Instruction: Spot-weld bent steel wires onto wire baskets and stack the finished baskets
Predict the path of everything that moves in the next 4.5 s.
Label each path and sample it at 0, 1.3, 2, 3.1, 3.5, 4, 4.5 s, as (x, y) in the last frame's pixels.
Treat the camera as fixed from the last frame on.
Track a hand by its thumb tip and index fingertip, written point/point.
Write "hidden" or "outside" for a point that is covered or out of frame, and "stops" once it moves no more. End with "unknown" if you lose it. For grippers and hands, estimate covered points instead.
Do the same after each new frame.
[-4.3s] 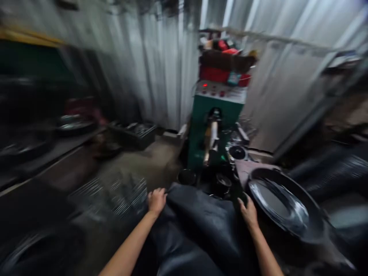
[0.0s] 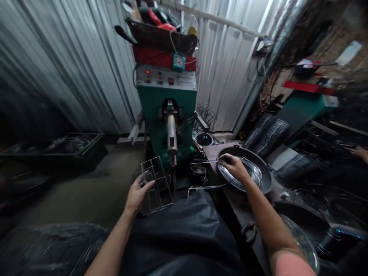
wire basket frame: (156, 184) (163, 180) (163, 181) (167, 175) (166, 175) (167, 176) (141, 185)
bent steel wire: (212, 170) (186, 170) (187, 169) (181, 166) (181, 166) (181, 165) (176, 163)
left hand: (155, 181)/(150, 171) (163, 171)/(160, 165) (164, 170)/(161, 164) (164, 169)/(159, 164) (163, 167)/(159, 162) (163, 166)/(159, 162) (137, 182)/(134, 175)
right hand: (219, 162)/(219, 162) (194, 164)/(193, 165) (194, 163)/(192, 164) (187, 166)/(186, 167) (187, 164)/(186, 165) (186, 162)/(185, 163) (197, 165)/(197, 156)

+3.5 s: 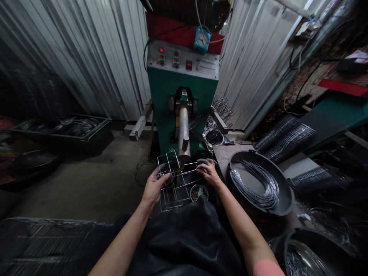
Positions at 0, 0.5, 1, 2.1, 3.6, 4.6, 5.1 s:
wire basket frame: (173, 181) (173, 181) (143, 194) (147, 209) (176, 220) (171, 186) (173, 185)
bent steel wire: (190, 170) (191, 170) (186, 170) (186, 199) (209, 215) (187, 179) (190, 178)
left hand: (171, 174)/(166, 164) (171, 170)/(166, 163) (138, 189)/(137, 177) (143, 229)/(137, 227) (179, 216)/(172, 205) (170, 182)/(161, 170) (172, 180)/(164, 169)
right hand: (197, 169)/(196, 170) (196, 167)/(195, 167) (212, 176)/(212, 165) (219, 222)/(215, 216) (198, 256)/(196, 232) (189, 171)/(191, 173) (189, 171)/(192, 173)

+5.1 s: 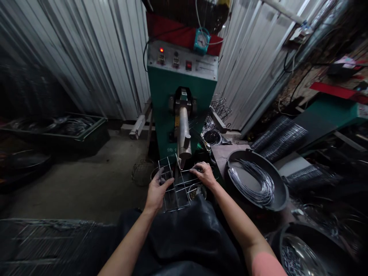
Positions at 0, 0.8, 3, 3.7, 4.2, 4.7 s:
bent steel wire: (190, 176) (190, 174) (199, 176) (191, 172) (190, 169) (190, 168)
left hand: (173, 178)/(164, 167) (175, 173)/(168, 165) (177, 173)/(174, 168) (172, 175)/(166, 164) (171, 172)/(164, 161) (173, 168)/(166, 160)
right hand: (189, 169)/(191, 171) (190, 168)/(192, 168) (191, 178)/(195, 175) (191, 173)/(194, 173) (189, 170)/(193, 170) (189, 165)/(192, 167)

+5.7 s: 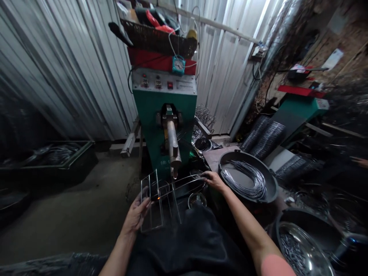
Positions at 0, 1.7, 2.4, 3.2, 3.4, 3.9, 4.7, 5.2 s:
wire basket frame: (158, 202) outside outside (181, 270) (182, 267) (182, 267) (179, 263) (179, 261)
bent steel wire: (190, 182) (181, 188) (176, 186) (175, 181) stops
right hand: (201, 178)/(200, 176) (193, 188)/(189, 184) (188, 185)/(182, 180) (184, 180)/(181, 178) (184, 179)/(181, 178) (186, 179)/(182, 178) (184, 179)/(182, 179) (183, 179)/(186, 182)

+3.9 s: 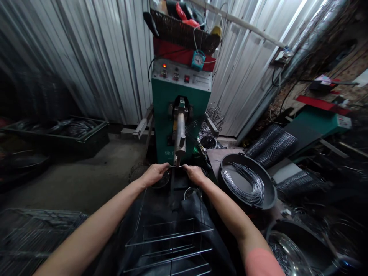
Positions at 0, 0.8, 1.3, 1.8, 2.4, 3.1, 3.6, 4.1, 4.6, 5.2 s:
wire basket frame: (170, 245) (168, 241) (168, 239) (168, 246) hidden hidden (154, 233) (155, 226) (157, 215) (159, 200)
bent steel wire: (177, 169) (176, 169) (176, 169) (175, 169) hidden hidden (184, 188) (180, 187) (179, 182) (180, 172)
small metal piece: hidden hidden hidden hidden hidden hidden hidden (187, 187) (185, 182) (183, 173)
right hand: (185, 170)/(182, 169) (184, 170)/(182, 170) (184, 169)/(185, 173) (184, 167)/(186, 174) (224, 223)/(224, 226) (277, 260)/(276, 255) (273, 242)/(276, 250) (187, 185)/(186, 193) (184, 180)/(183, 188) (182, 171)/(182, 177)

